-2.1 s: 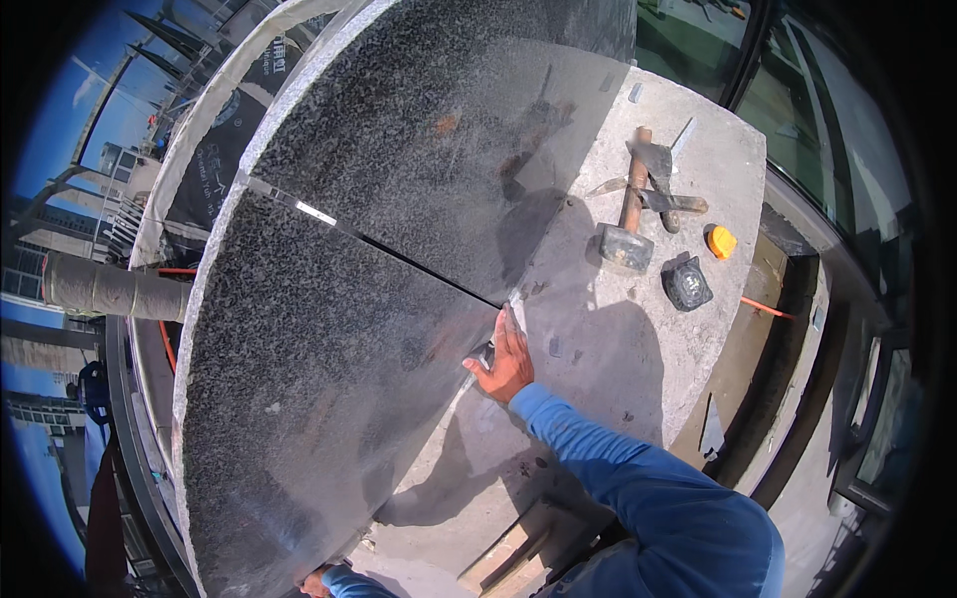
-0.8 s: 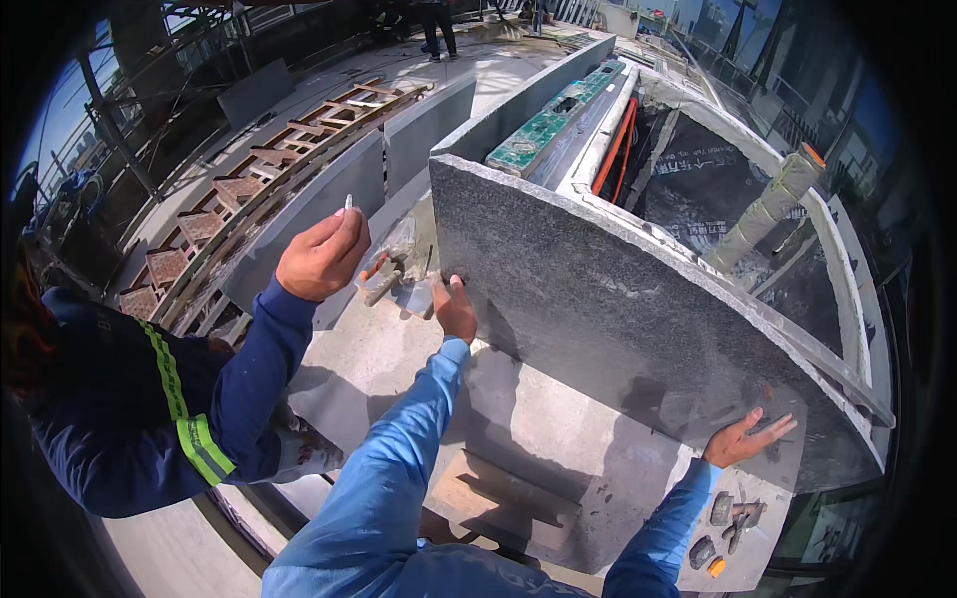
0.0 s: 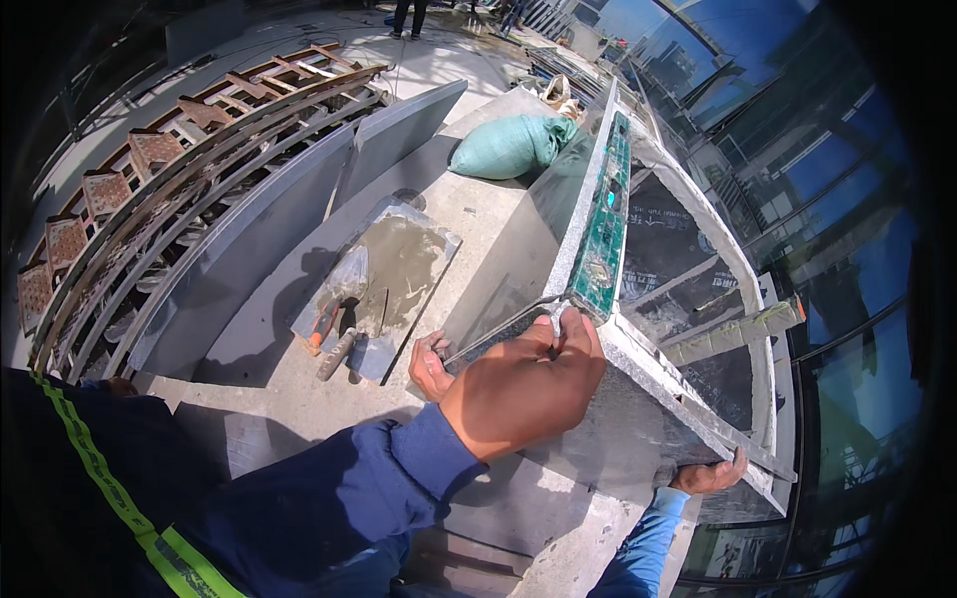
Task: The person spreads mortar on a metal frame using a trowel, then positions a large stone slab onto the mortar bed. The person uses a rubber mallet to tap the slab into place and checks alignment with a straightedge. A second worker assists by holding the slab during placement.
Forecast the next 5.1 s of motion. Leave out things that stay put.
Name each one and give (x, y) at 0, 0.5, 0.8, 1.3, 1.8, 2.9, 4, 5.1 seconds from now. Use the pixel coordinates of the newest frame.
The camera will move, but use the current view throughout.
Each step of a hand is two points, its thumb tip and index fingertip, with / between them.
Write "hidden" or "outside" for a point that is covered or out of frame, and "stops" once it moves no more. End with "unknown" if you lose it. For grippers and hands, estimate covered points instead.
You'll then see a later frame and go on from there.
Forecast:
rubber mallet with wooden handle: (647, 549) (647, 549) (647, 549) (647, 549) (647, 549) (647, 549) (605, 531) (617, 539)
large dark granite slab: (613, 419) (613, 431) (609, 430) (587, 389) (606, 414) (686, 492) (681, 484) (667, 455)
left hand: (544, 328)/(571, 322) (561, 360)/(577, 341) (472, 426)/(443, 401) (485, 410)/(451, 388) (478, 404)/(441, 381) (731, 477)/(754, 469) (725, 471)/(748, 459) (589, 494)/(561, 477)
right hand: (731, 463)/(745, 445) (728, 463)/(746, 449) (734, 467)/(752, 452) (743, 460)/(759, 444) (750, 466)/(762, 447) (646, 567)/(653, 563) (606, 536)/(607, 527) (618, 549)/(622, 537)

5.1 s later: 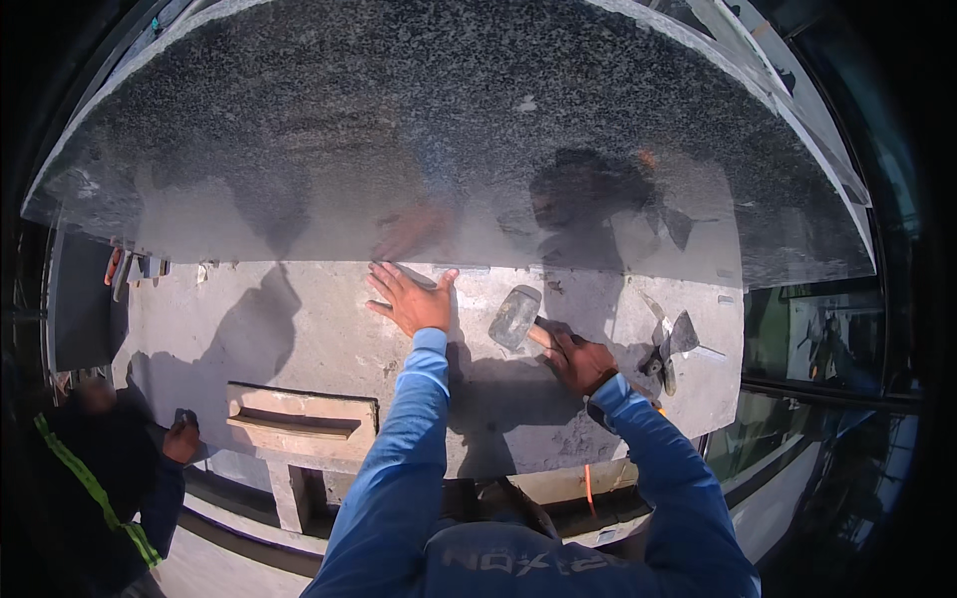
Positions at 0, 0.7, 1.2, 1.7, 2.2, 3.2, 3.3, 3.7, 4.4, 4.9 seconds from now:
rubber mallet with wooden handle: (538, 333) (508, 303) (500, 290) (485, 305) (481, 284) (489, 281) (479, 291) (482, 301) (489, 315) (514, 286)
right hand: (548, 352)/(554, 327) (522, 323)/(539, 308) (509, 312)/(532, 298) (490, 325)/(511, 305) (488, 312)/(510, 288) (492, 310)/(516, 287) (486, 310)/(511, 291) (487, 324)/(513, 302) (498, 328)/(523, 303) (510, 306)/(538, 285)

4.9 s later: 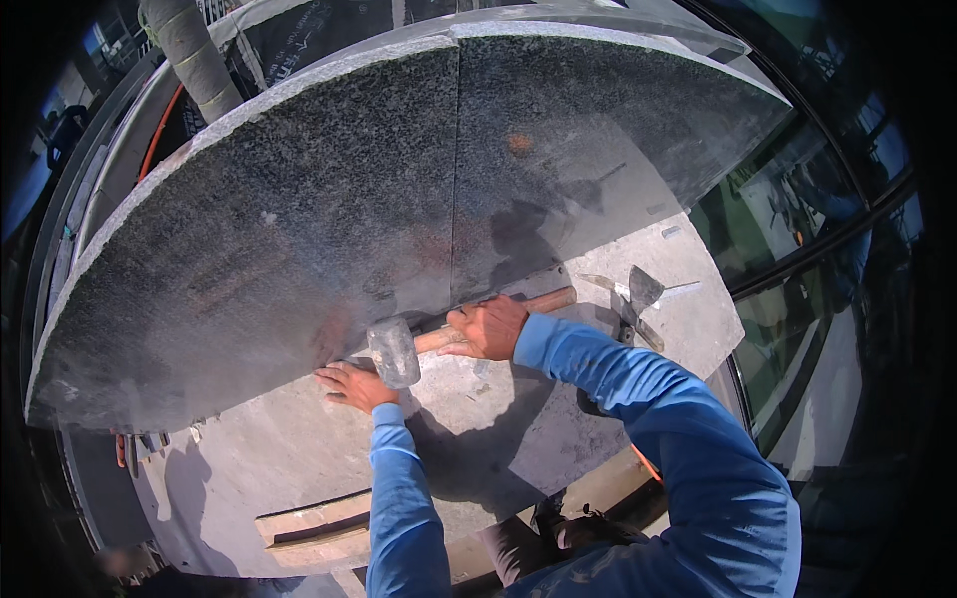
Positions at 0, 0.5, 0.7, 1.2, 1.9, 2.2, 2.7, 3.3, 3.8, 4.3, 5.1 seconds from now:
rubber mallet with wooden handle: (434, 339) (431, 377) (427, 338) (431, 386) (439, 389) (420, 374) (428, 340) (431, 377) (423, 319) (448, 377) (427, 317)
left hand: (356, 366)/(320, 368) (364, 360)/(316, 370) (368, 364)/(323, 368) (351, 359)/(310, 370) (366, 353)/(321, 366) (365, 357)/(314, 371) (370, 360)/(319, 368) (381, 349)/(325, 363) (370, 354)/(334, 359) (387, 344)/(333, 358) (381, 347)/(341, 354)
right hand: (440, 358)/(459, 327) (443, 375)/(459, 336) (440, 361)/(460, 326) (436, 374)/(452, 336) (456, 390)/(464, 351) (444, 387)/(454, 350) (447, 364)/(459, 326) (450, 386)/(453, 338) (441, 344)/(470, 304) (453, 373)/(473, 326) (441, 340)/(471, 297)

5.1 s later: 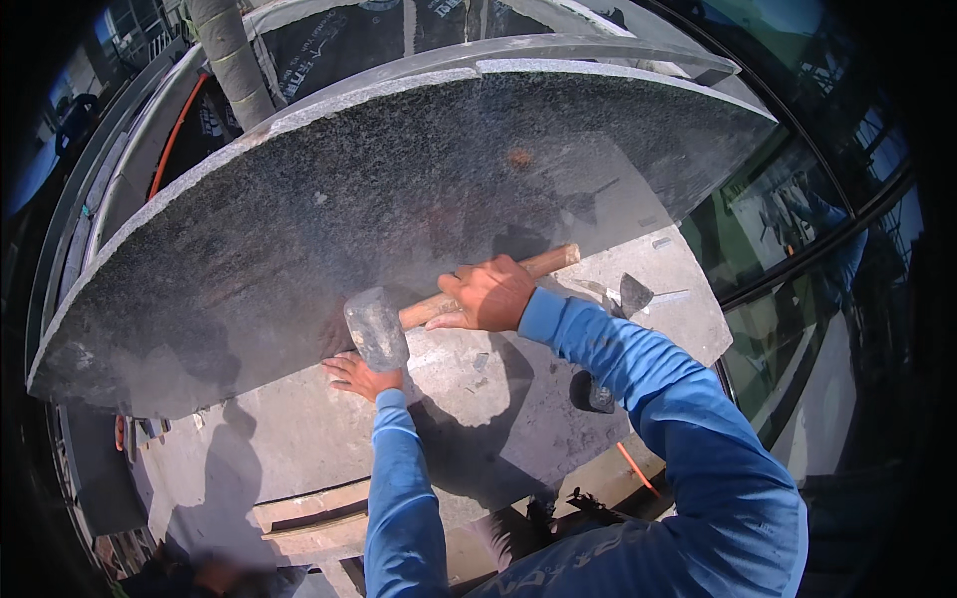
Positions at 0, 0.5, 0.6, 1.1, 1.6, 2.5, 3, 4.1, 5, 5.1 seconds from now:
rubber mallet with wooden handle: (423, 311) (428, 329) (451, 331) (427, 327) (425, 351) (426, 341) (438, 329) (448, 386) (457, 367) (467, 368)
left hand: (375, 347)/(336, 354) (370, 352)/(316, 364) (378, 350)/(321, 366) (372, 352)/(325, 361) (357, 360)/(309, 367) (370, 355)/(319, 367) (372, 351)/(321, 364) (380, 346)/(323, 367) (152, 450)/(157, 455) (134, 431)/(130, 438)
right hand: (436, 331)/(463, 293) (438, 349)/(463, 313) (460, 342)/(479, 305) (441, 345)/(463, 311) (435, 356)/(453, 313) (440, 358)/(463, 327) (450, 337)/(469, 306) (458, 408)/(478, 399) (467, 392)/(486, 374) (470, 390)/(492, 374)

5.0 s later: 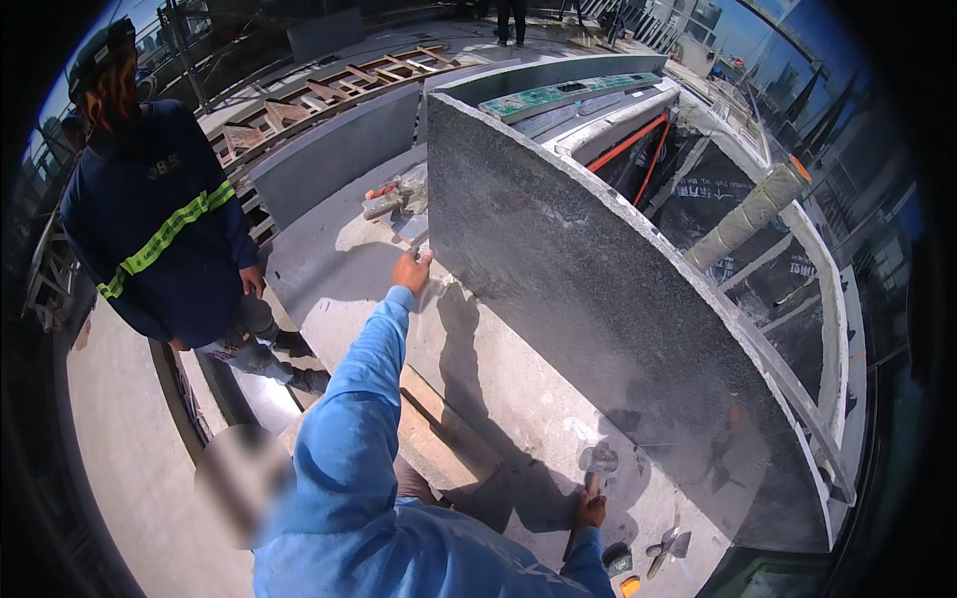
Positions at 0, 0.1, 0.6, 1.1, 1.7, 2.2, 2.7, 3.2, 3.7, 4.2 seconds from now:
rubber mallet with wooden handle: (595, 477) (595, 483) (586, 482) (582, 478) outside (571, 475) (574, 462) (527, 426) (551, 363) (541, 380)
left hand: (430, 251)/(419, 252) (443, 229)/(422, 219) (465, 243)/(442, 218) (483, 211)/(435, 191) (465, 198)/(434, 176) (452, 203)/(432, 185) (495, 231)/(475, 183) (538, 261)/(535, 227) (533, 263)/(538, 240) (533, 256)/(538, 236)
right hand: (583, 492)/(595, 498) (583, 494)/(597, 501) (572, 487)/(571, 494) (564, 492)/(561, 505) (541, 509)/(538, 525) (547, 480)/(548, 496) (547, 469)/(551, 484) (504, 452)/(517, 457) (557, 385)/(581, 384) (540, 400)/(565, 404)

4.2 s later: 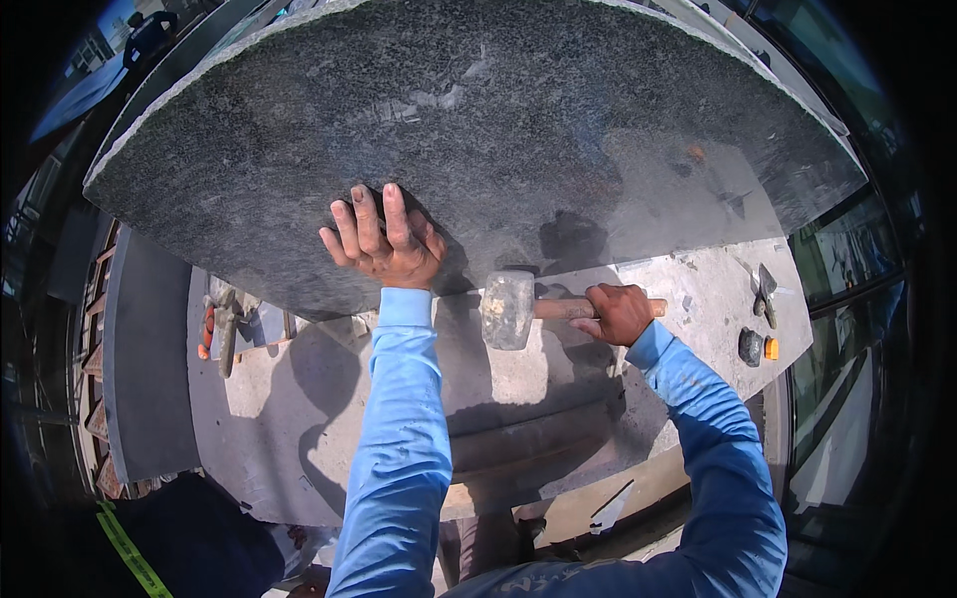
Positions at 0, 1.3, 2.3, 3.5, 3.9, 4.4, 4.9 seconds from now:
rubber mallet with wooden handle: (550, 309) (575, 335) (599, 324) (613, 359) stops
narrow putty knife: (760, 299) (760, 299) (760, 299) (767, 307) (758, 318) (713, 284) (656, 377)
left hand: (409, 211)/(391, 183) (416, 220)/(374, 195) (580, 192)/(513, 166) (679, 372)/(678, 354) (634, 409)/(623, 395) (615, 553)/(611, 557) (584, 568)/(580, 567)
right hand: (572, 326)/(594, 302) (587, 355)/(609, 344) (615, 334)/(632, 315) (771, 322)/(775, 313) (757, 325)/(760, 321) (714, 294)/(718, 280) (652, 395)/(651, 378)

